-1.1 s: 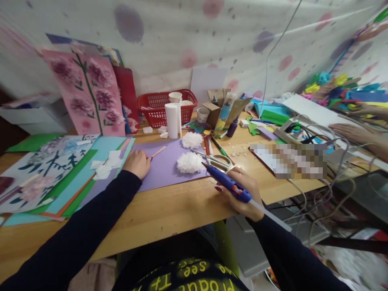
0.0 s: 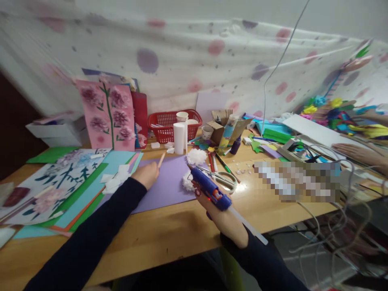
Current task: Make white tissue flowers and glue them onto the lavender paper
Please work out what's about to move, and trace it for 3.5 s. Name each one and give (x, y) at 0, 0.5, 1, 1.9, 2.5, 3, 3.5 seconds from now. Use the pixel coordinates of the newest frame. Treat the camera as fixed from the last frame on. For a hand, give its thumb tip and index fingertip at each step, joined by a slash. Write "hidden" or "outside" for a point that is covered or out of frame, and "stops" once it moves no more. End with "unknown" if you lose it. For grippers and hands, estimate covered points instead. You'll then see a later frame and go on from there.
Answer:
blue hot glue gun: (210, 188) (203, 178) (183, 179) (170, 171) stops
thin wooden stick: (161, 162) (187, 202) (191, 169) hidden hidden (200, 231) (199, 198)
left hand: (157, 170)/(156, 174) (195, 214)/(191, 202) (195, 209)/(187, 178) (174, 190)/(165, 175) (169, 188)/(160, 174) stops
right hand: (198, 190)/(197, 188) (192, 180)/(185, 178) (171, 194)/(174, 182) (192, 186)/(188, 210) (190, 196)/(182, 193) (191, 190)/(182, 209) (183, 195)/(178, 208)

